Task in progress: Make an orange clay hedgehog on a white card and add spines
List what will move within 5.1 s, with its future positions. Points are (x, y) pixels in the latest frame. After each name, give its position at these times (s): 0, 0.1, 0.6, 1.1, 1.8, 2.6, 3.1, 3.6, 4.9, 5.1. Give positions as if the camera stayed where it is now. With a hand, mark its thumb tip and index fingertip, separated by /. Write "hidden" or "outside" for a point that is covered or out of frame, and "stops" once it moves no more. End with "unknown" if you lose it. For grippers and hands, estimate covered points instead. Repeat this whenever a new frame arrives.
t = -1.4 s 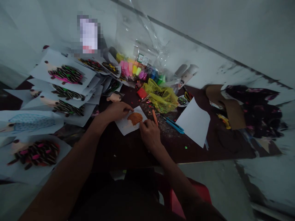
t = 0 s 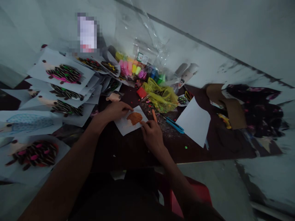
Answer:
left hand: (126, 110)/(132, 110) (127, 110)/(132, 110) (134, 107)/(139, 103) (140, 113)/(145, 109) (127, 109)/(131, 109) (126, 109)/(131, 109) (126, 109)/(131, 109) (126, 109)/(131, 109) (128, 105)/(129, 107) (130, 102)/(128, 108)
right hand: (142, 126)/(141, 121) (141, 127)/(140, 121) (144, 120)/(141, 119) (138, 116)/(136, 117) (135, 124)/(134, 125) (138, 130)/(133, 124) (138, 133)/(134, 125) (138, 133)/(134, 126) (146, 109)/(143, 105) (140, 107)/(136, 103)

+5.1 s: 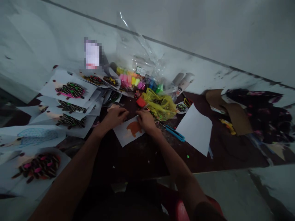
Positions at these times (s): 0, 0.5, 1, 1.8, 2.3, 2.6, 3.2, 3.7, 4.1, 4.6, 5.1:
small packet of orange clay: hidden (127, 114) (133, 114) (133, 112) (137, 108) (134, 107) (132, 108) stops
left hand: (129, 112)/(128, 117) (128, 111)/(131, 105) (135, 115)/(135, 113) (130, 110)/(130, 108) (121, 109)/(126, 110) (123, 108)/(127, 108) (125, 109)/(128, 107) (127, 109)/(129, 109) (122, 109)/(127, 108) (121, 107)/(125, 106) (127, 110)/(128, 111)
right hand: (139, 116)/(135, 113) (143, 115)/(141, 116) (138, 113)/(138, 118) (139, 113)/(138, 117) (144, 109)/(141, 110) (142, 109)/(139, 107) (144, 111)/(139, 107) (156, 113)/(154, 116) (154, 117)/(150, 116) (152, 116)/(151, 119) (149, 117)/(146, 119)

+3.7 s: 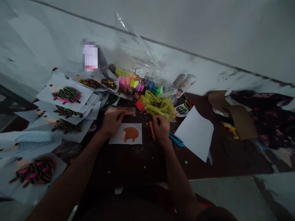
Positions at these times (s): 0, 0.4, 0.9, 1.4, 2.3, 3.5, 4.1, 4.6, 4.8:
left hand: (125, 113)/(127, 112) (120, 112)/(125, 111) (118, 111)/(123, 109) (124, 113)/(126, 114) (114, 111)/(117, 106) (128, 118)/(132, 118) (118, 108)/(123, 106) (118, 109)/(122, 108) (119, 110)/(123, 109)
right hand: (154, 117)/(152, 120) (152, 121)/(148, 119) (150, 120)/(148, 123) (147, 120)/(144, 122) (148, 121)/(145, 122) (148, 119)/(145, 119) (147, 116)/(144, 115) (149, 112)/(146, 112) (148, 111)/(145, 110)

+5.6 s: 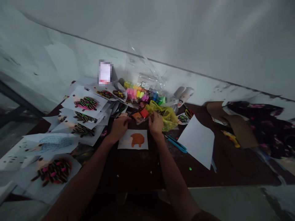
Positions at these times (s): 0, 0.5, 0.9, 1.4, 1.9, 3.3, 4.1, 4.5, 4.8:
small packet of peach clay: (124, 115) (124, 115) (124, 115) (124, 115) (124, 115) (132, 116) stops
left hand: (127, 121)/(131, 120) (135, 127)/(142, 127) (130, 120)/(136, 119) (128, 121)/(133, 120) (134, 122)/(138, 122) (128, 118)/(133, 117) (133, 121)/(137, 120) (136, 119)/(138, 117) (134, 117)/(136, 115)
right hand: (150, 117)/(150, 112) (143, 122)/(138, 121) (145, 122)/(144, 119) (143, 123)/(140, 122) (154, 121)/(151, 116) (164, 121)/(161, 118) (136, 113)/(134, 111) (138, 114)/(135, 111) (141, 110)/(138, 106)

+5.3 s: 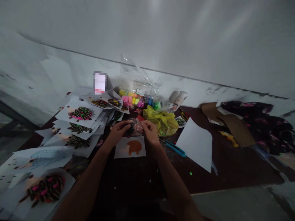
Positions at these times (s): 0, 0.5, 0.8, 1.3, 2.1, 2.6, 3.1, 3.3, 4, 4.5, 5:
small clear packet of dark clay: (135, 126) (134, 130) (134, 130) (133, 131) (133, 131) (133, 132) (132, 132) (132, 132) (131, 132) (127, 129) hidden
left hand: (133, 125)/(132, 124) (134, 128)/(134, 125) (132, 126)/(132, 125) (135, 128)/(134, 128) (134, 128)/(133, 129) (135, 129)/(133, 130) (135, 129)/(133, 131) (135, 129)/(133, 130) (134, 129)/(131, 129) (127, 123)/(127, 124) (127, 124)/(127, 128)
right hand: (140, 123)/(140, 124) (139, 128)/(139, 129) (139, 128)/(141, 128) (139, 131)/(135, 131) (138, 129)/(134, 128) (135, 131)/(133, 129) (133, 131)/(131, 130) (134, 131)/(132, 130) (133, 131)/(132, 133) (138, 130)/(135, 130) (132, 138)/(134, 144)

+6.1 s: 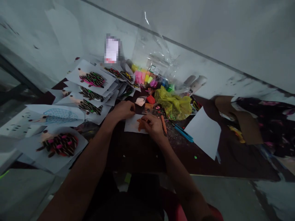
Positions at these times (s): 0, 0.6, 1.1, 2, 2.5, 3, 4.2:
right hand: (142, 120)/(139, 120) (140, 122)/(137, 122) (139, 123)/(136, 123) (140, 125)/(136, 123) (140, 125)/(137, 125) (145, 117)/(143, 117) (152, 117)/(150, 114)

